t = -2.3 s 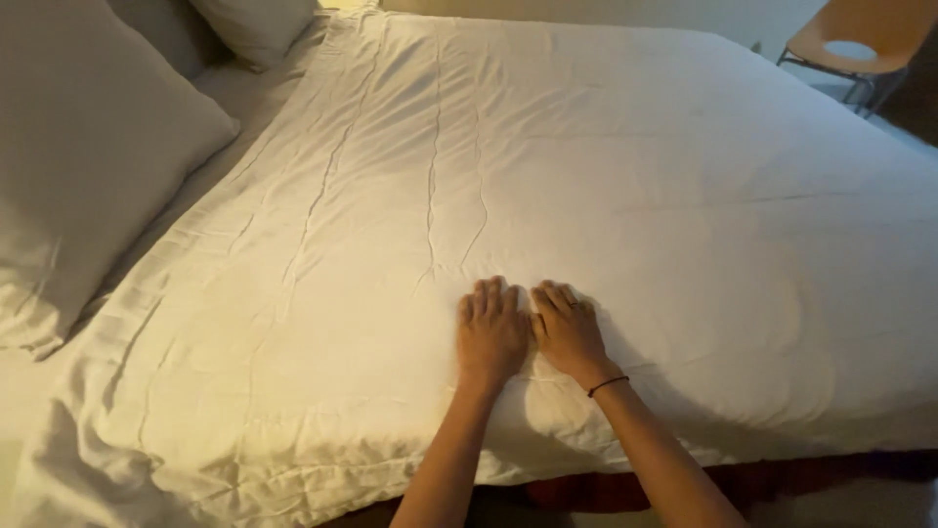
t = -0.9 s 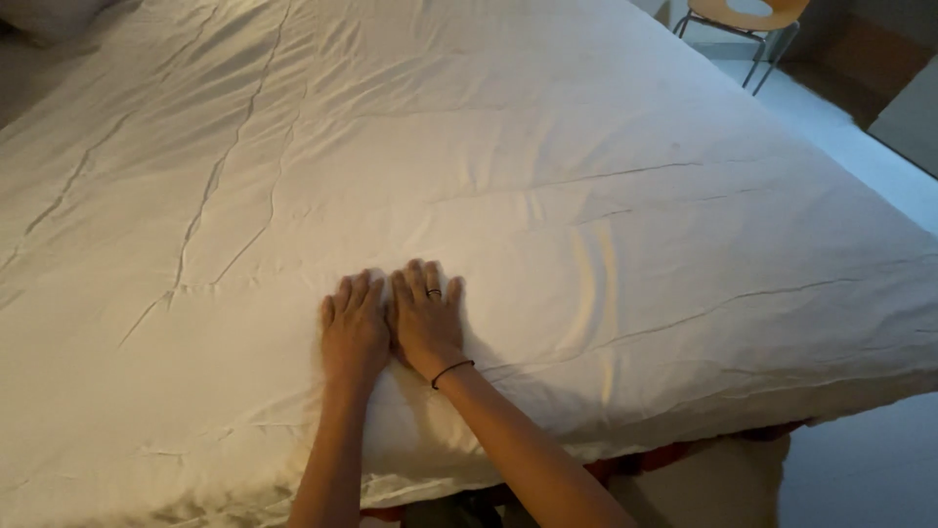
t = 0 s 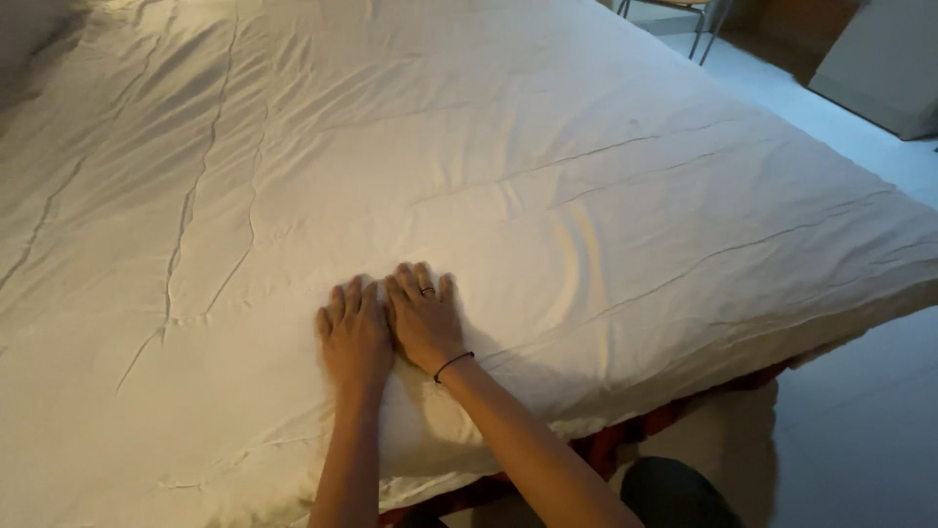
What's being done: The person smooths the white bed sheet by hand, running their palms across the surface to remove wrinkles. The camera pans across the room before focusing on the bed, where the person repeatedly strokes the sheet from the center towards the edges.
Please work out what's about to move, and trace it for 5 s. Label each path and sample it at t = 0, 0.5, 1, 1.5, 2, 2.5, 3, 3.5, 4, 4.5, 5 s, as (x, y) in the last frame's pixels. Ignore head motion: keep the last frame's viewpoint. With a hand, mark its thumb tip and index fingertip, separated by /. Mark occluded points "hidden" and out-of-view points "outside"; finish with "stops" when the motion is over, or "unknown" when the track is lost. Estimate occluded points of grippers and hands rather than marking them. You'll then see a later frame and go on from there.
white bed sheet: (410, 213) (418, 192) (466, 175) (484, 193) (476, 194) (484, 183) (498, 192) (514, 182) (508, 180) (521, 177) (564, 177)
left hand: (382, 308)/(369, 285) (413, 297)/(404, 264) (526, 246)/(516, 218) (529, 246)/(510, 226) (525, 250)/(506, 228) (521, 251)/(505, 228) (537, 260)/(517, 238) (552, 269)/(527, 240) (579, 273)/(546, 243) (658, 301)/(623, 266) (734, 358)/(703, 298)
right hand: (388, 308)/(390, 279) (427, 302)/(415, 265) (530, 258)/(525, 218) (525, 253)/(524, 221) (518, 253)/(518, 223) (517, 256)/(517, 226) (534, 259)/(530, 224) (604, 230)/(607, 203) (750, 211)/(757, 200) (849, 239)/(855, 231) (665, 302)/(653, 268)

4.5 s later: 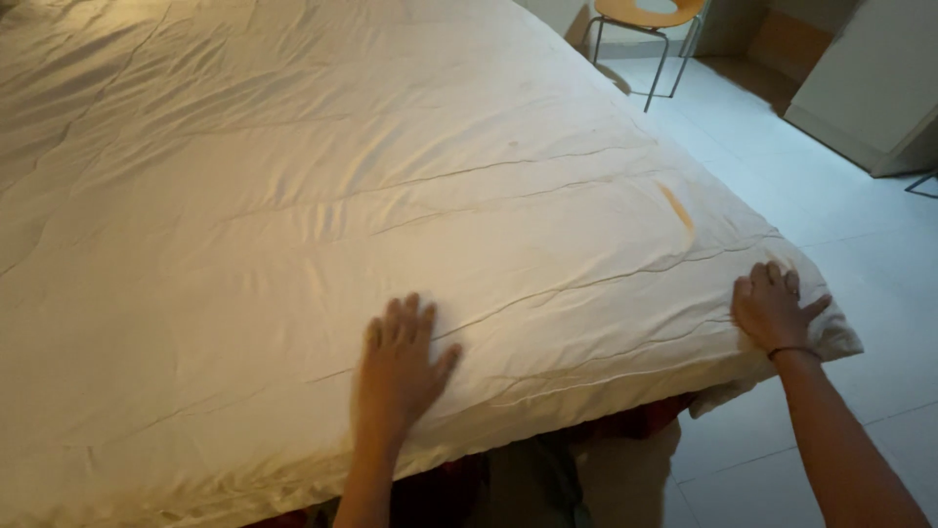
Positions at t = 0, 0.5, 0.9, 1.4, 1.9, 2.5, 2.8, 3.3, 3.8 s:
left hand: (455, 346)/(427, 303) (530, 417)/(504, 346) (514, 411)/(521, 371) (546, 433)/(550, 407) (476, 270)/(450, 233) (464, 278)/(428, 247) (433, 284)/(395, 251) (412, 266)/(377, 235) (432, 251)/(408, 221)
right hand: (741, 287)/(753, 278) (477, 345)/(473, 307) (546, 345)/(550, 301) (722, 323)/(734, 295) (503, 266)/(503, 234) (762, 263)/(774, 258) (842, 293)/(846, 303) (555, 232)/(561, 203) (456, 241)/(457, 219)

